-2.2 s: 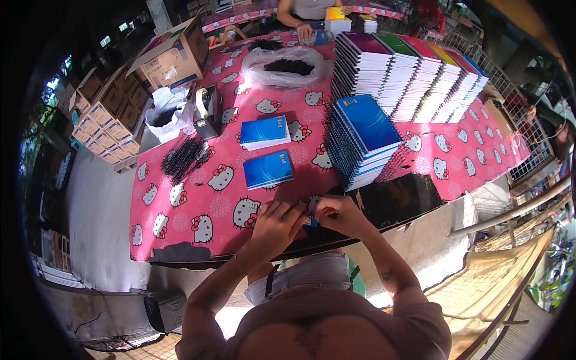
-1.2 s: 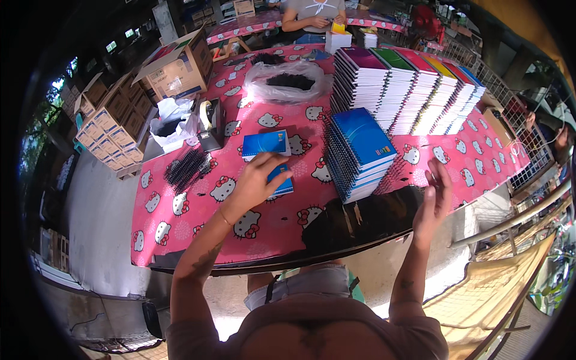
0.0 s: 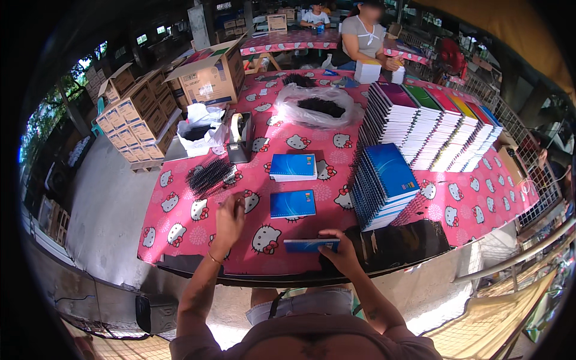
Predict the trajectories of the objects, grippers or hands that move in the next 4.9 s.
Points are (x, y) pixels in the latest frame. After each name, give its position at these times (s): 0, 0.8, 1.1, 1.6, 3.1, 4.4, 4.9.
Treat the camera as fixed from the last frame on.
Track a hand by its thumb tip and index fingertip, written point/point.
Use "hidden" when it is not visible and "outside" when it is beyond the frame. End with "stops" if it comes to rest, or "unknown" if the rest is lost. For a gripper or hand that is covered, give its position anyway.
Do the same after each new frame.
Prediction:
black spiral coil: (236, 200) (275, 236) (273, 236) (272, 235) (283, 228) (293, 232) (311, 237)
left hand: (241, 206)/(241, 197) (276, 241)/(278, 231) (275, 241)/(276, 234) (279, 233)/(279, 232) (314, 259)/(300, 223) (326, 268)/(321, 234) (319, 244)/(318, 237)

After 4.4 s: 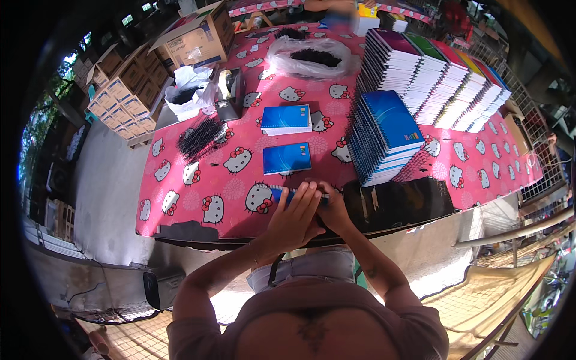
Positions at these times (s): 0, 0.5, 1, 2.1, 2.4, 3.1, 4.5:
blue spiral notebook: (298, 196) (307, 199) (320, 204) (398, 117) stops
blue spiral notebook: (287, 157) (287, 157) (287, 157) (286, 163) (299, 221) (305, 200) (306, 200)
black spiral coil: (286, 190) (305, 194) (321, 196) (380, 120) stops
black spiral coil: hidden hidden hidden hidden hidden (204, 140) (262, 191)
left hand: (323, 228)/(316, 191) (314, 202)/(314, 194) (310, 209)/(317, 193) (287, 182)/(289, 170) (294, 245)/(302, 232) (219, 143)/(217, 138) (278, 200)/(278, 185)
right hand: (309, 201)/(310, 184) (324, 205)/(323, 190) (328, 198)/(333, 193) (341, 215)/(340, 182) (313, 246)/(303, 222) (313, 202)/(314, 190) (313, 206)/(311, 196)

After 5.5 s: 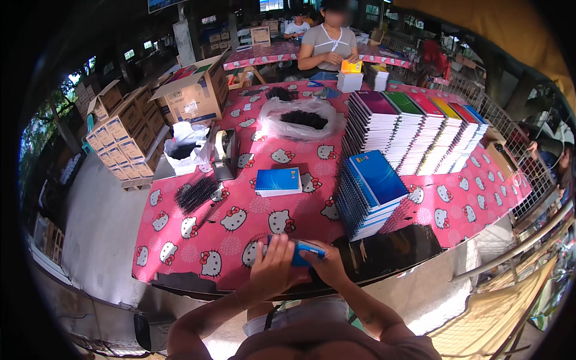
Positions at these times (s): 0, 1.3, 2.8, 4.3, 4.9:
blue spiral notebook: (299, 251) (303, 258) (378, 178) stops
blue spiral notebook: (278, 179) (278, 179) (278, 179) (300, 255) (301, 254)
black spiral coil: (270, 238) (292, 254) hidden hidden hidden
left hand: (299, 263)/(281, 230) (311, 271)/(307, 247) (356, 188)/(368, 174) (285, 194)/(283, 183) (274, 206)/(279, 193)
right hand: (300, 254)/(300, 243) (302, 263)/(302, 252) (417, 183)/(405, 166) (311, 256)/(314, 248) (317, 253)/(318, 244)

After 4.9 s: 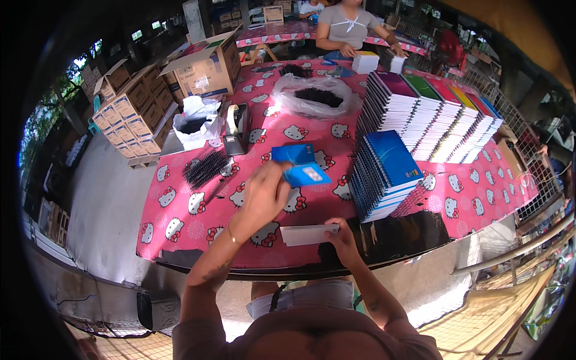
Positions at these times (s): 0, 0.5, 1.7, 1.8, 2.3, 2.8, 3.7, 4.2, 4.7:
black spiral coil: hidden hidden (220, 183) (224, 188) (262, 235) (262, 232) (272, 227) (285, 231) (291, 233)
left hand: (284, 183)/(290, 169) (301, 241)/(296, 226) (228, 190)/(227, 182) (233, 194)/(233, 186) (268, 238)/(268, 231) (264, 232)/(265, 230) (300, 234)/(280, 201) (306, 248)/(291, 214) (315, 252)/(298, 217)
right hand: (325, 233)/(326, 224) (313, 242)/(322, 230) (311, 239)/(307, 229) (309, 240)/(306, 229) (312, 240)/(309, 230) (312, 239)/(307, 228) (309, 240)/(309, 228) (305, 242)/(305, 231) (304, 244)/(304, 237)

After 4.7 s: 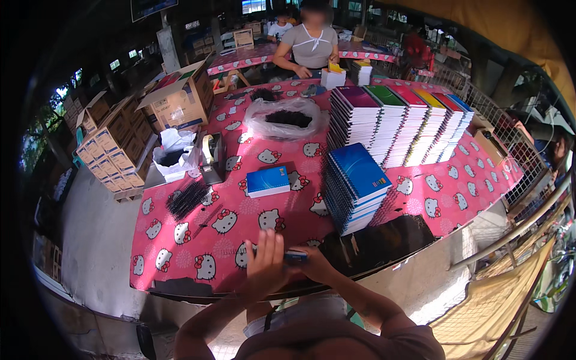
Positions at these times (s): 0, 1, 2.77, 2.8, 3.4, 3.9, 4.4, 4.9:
blue spiral notebook: (288, 257) (295, 254) (362, 164) (362, 164) (353, 169) stops
blue spiral notebook: (267, 179) (267, 179) (267, 179) (267, 179) (259, 180) (272, 207) (273, 216) (283, 231)
black spiral coil: (275, 253) (282, 250) (349, 172) (348, 172) (337, 175) stops
left hand: (301, 269)/(281, 237) (299, 257)/(298, 246) (359, 138)/(343, 148) (358, 137)/(342, 150) (245, 159)/(237, 161) (263, 210)/(249, 203) (239, 217)/(235, 206) (269, 233)/(270, 224)
right hand: (290, 262)/(289, 255) (302, 262)/(299, 247) (358, 187)/(364, 173) (354, 185)/(360, 171) (289, 207)/(293, 186) (289, 206)/(296, 193) (289, 227)/(282, 218) (286, 227)/(286, 213)

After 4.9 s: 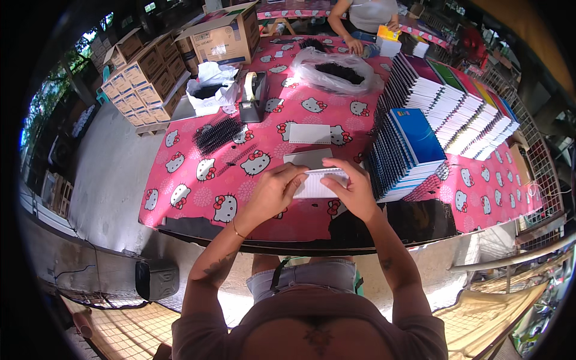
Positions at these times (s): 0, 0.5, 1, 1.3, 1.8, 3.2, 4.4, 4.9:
blue spiral notebook: (320, 184) (320, 215) (324, 207) (324, 211) (324, 214) (319, 214) (314, 220) (317, 216)
black spiral coil: hidden hidden hidden hidden hidden (280, 201) (285, 205) (299, 209)
left hand: (303, 183)/(306, 173) (307, 176)/(310, 168) (305, 214)/(312, 203) (315, 215)/(320, 197) (304, 210)/(305, 193) (295, 210)/(293, 193) (321, 224)/(309, 184) (320, 231)/(314, 202)
right hand: (323, 181)/(326, 165) (332, 214)/(334, 210) (341, 211)/(339, 193) (323, 219)/(338, 199) (327, 218)/(333, 204) (325, 217)/(325, 207) (315, 219)/(318, 201) (317, 218)/(320, 202)

